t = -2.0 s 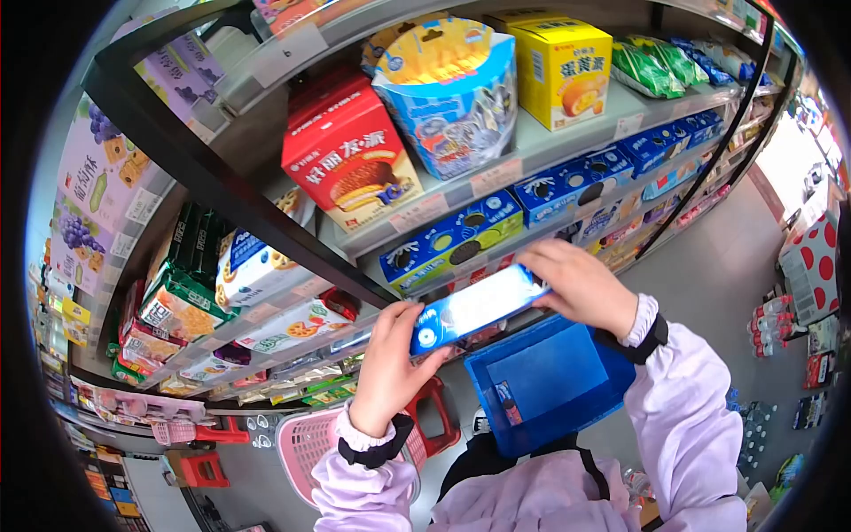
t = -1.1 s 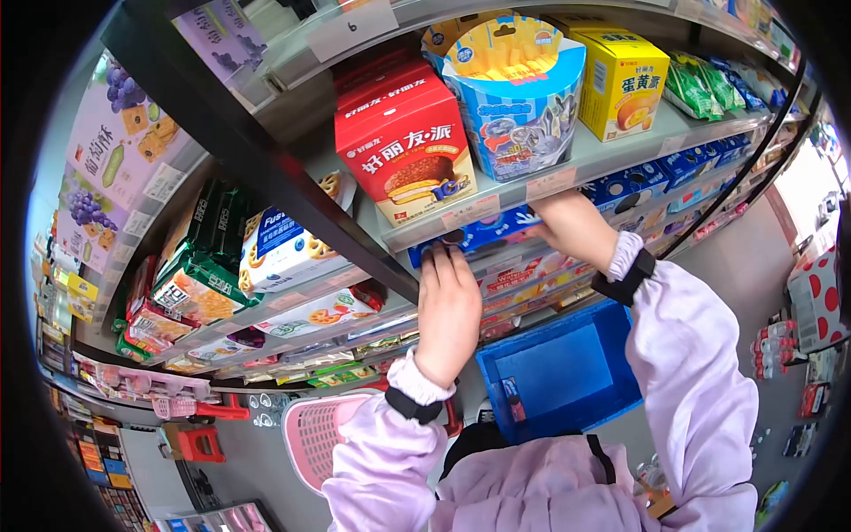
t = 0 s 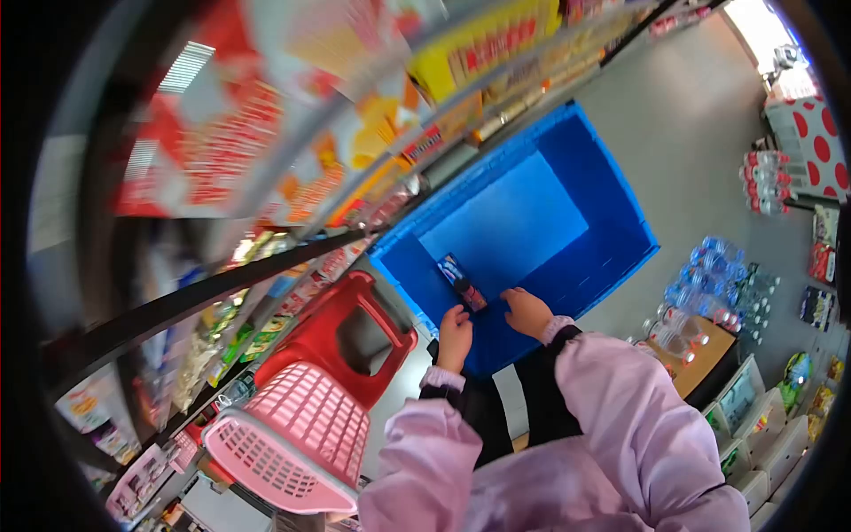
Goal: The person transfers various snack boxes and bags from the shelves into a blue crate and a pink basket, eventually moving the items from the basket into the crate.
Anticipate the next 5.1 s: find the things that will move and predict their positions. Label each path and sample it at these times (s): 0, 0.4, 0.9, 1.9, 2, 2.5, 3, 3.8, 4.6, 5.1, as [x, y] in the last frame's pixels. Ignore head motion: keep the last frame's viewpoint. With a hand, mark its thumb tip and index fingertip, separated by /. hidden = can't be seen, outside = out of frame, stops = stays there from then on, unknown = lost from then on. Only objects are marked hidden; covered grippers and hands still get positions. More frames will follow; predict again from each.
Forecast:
left hand: [465, 323]/[460, 307] [471, 289]/[471, 289] [464, 275]/[475, 280] unknown
right hand: [507, 310]/[504, 298] [474, 293]/[474, 287] [476, 285]/[478, 270] unknown

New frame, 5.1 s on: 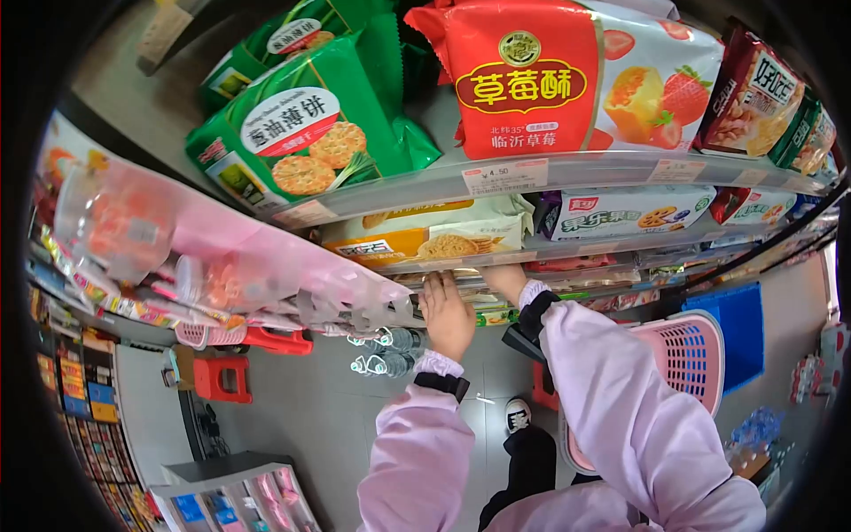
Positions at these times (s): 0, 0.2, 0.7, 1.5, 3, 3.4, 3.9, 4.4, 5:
clear pastry pack with orange lettering: [459, 275] [458, 279] [610, 369] [759, 366] [672, 331] stops
left hand: [461, 304]/[442, 271] [466, 311]/[440, 277] [523, 376]/[549, 360] [745, 375]/[743, 370] [725, 350]/[720, 340] [772, 370]/[771, 358] [490, 292]/[468, 276] [456, 257]/[446, 249] [466, 275]/[465, 260]
right hand: [471, 261]/[473, 250] [468, 260]/[469, 251] [654, 394]/[644, 373] [773, 375]/[770, 371] [718, 372]/[716, 365] [762, 377]/[761, 363] [582, 312]/[580, 273] [488, 236]/[484, 236] [512, 305]/[505, 278]

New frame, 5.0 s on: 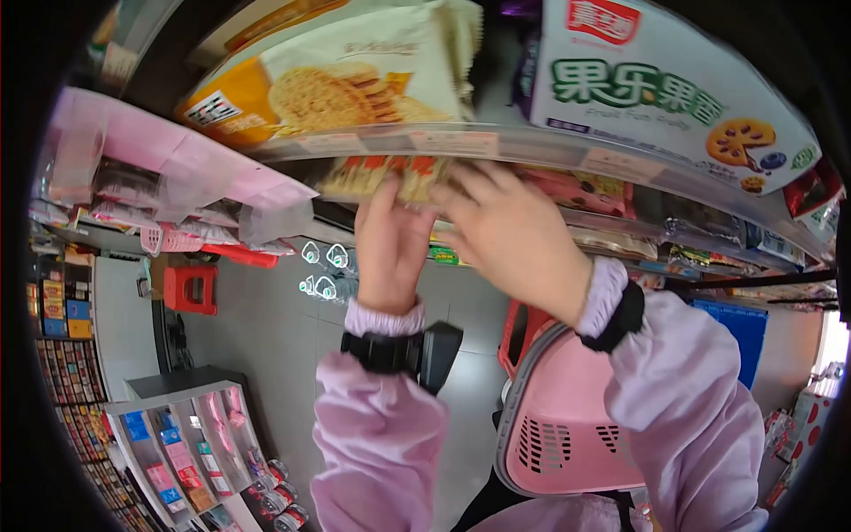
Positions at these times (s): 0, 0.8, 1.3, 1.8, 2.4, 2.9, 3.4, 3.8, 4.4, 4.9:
clear pastry pack with orange lettering: [383, 177] [756, 442] [726, 385] [664, 352] stops
red biscuit pack: [578, 190] [578, 190] [578, 190] [578, 190] [578, 190] [578, 190] [572, 185] [565, 199] [740, 423] [674, 376]
left hand: [394, 178]/[401, 157] [751, 456]/[749, 429] [707, 385]/[706, 381] [650, 356]/[644, 358] [710, 378]/[709, 366] [781, 441]/[783, 429] [539, 156]/[517, 140] [529, 180]/[513, 169] [738, 438]/[734, 413] [671, 378]/[662, 364]
right hand: [451, 238]/[445, 187] [754, 468]/[753, 450] [741, 396]/[738, 393] [680, 359]/[681, 353] [703, 384]/[703, 378] [777, 440]/[781, 423] [645, 236]/[650, 198] [649, 251]/[660, 207] [753, 428]/[761, 410] [687, 378]/[692, 369]

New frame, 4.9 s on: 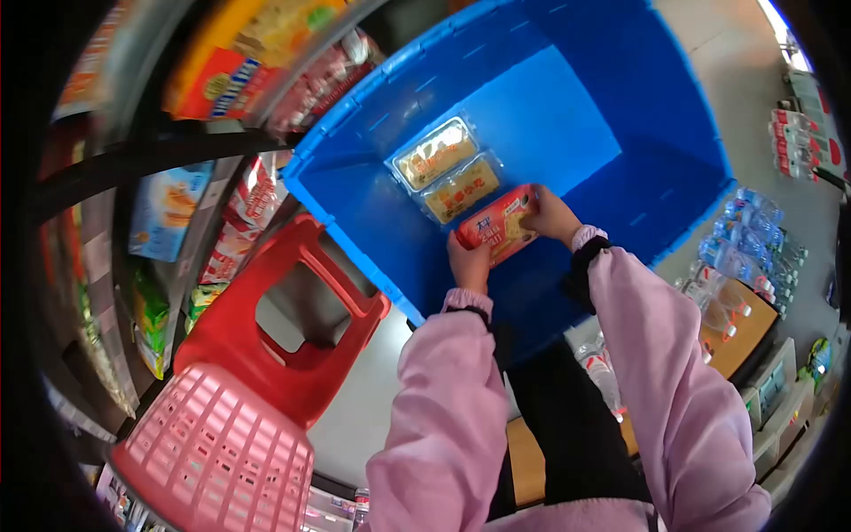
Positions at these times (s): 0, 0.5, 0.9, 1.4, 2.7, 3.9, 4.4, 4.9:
red biscuit pack: [499, 226] [479, 219] [479, 241] stops
clear bag of sesame candy: hidden hidden hidden hidden outside [447, 177] stops
left hand: [484, 242]/[455, 226] [476, 225]/[461, 215] outside unknown
right hand: [521, 218]/[529, 187] [492, 228]/[493, 209] [439, 457]/[404, 430] unknown

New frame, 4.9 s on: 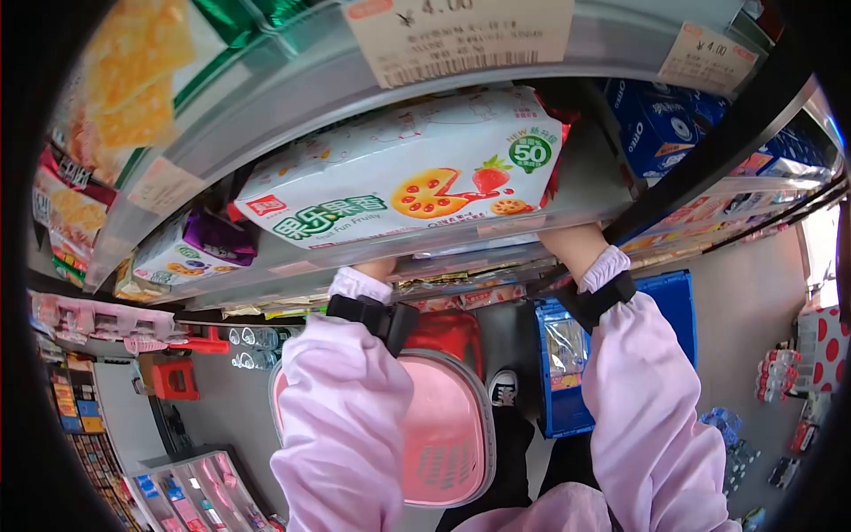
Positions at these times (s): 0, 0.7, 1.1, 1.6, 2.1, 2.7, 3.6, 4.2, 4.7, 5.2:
blue and white wafer pack: [472, 246] [477, 375] [635, 430] [588, 383] [574, 379] stops
red and white wafer pack: [677, 207] [677, 207] [677, 207] [677, 207] [677, 207] [677, 207] [687, 348] [374, 401] [403, 388] [413, 391]
left hand: [406, 234]/[401, 215] [351, 409]/[358, 383] [598, 436]/[592, 426] [564, 382]/[562, 377] [559, 384]/[544, 380] [666, 338]/[665, 316] [647, 383]/[633, 365] [336, 399]/[332, 392] [368, 393]/[359, 384] [679, 234]/[662, 197]
right hand: [536, 210]/[541, 206] [557, 384]/[575, 318] [681, 423]/[674, 407] [614, 377]/[614, 372] [593, 380]/[598, 377] [709, 336]/[709, 305] [737, 347]/[742, 336] [395, 424]/[407, 414] [393, 412]/[395, 409] [727, 194]/[733, 175]

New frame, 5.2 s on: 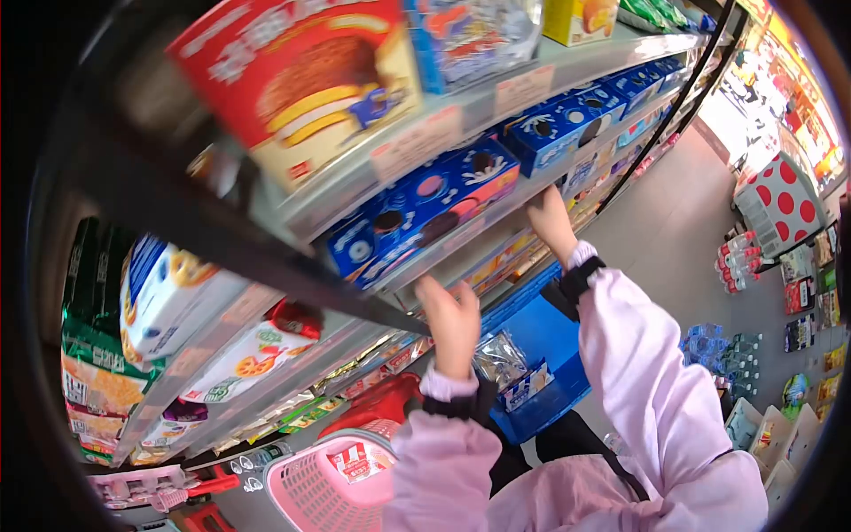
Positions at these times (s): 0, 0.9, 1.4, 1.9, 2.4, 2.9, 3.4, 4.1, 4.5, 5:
red and white wafer pack: hidden [429, 469] [354, 466] [359, 464] [359, 464] [359, 464] [359, 464] hidden hidden hidden
blue and white wafer pack: [585, 176] [585, 176] [585, 176] [585, 176] [579, 166] [581, 158] [561, 374] [349, 466] stops
left hand: [459, 283]/[428, 264] [387, 505]/[374, 495] [331, 486]/[329, 484] [348, 477]/[336, 466] [576, 222]/[561, 205] [578, 177]/[565, 176] [516, 404]/[513, 407] [334, 479]/[332, 475] [393, 454]/[388, 440] [563, 180]/[539, 160]
right hand: [528, 198]/[529, 175] [510, 467]/[503, 449] [364, 476]/[376, 468] [375, 486]/[376, 480] [617, 170]/[620, 155] [617, 142]/[620, 125] [619, 353]/[614, 328] [373, 473]/[366, 464] [484, 364]/[475, 351] [594, 140]/[596, 125]

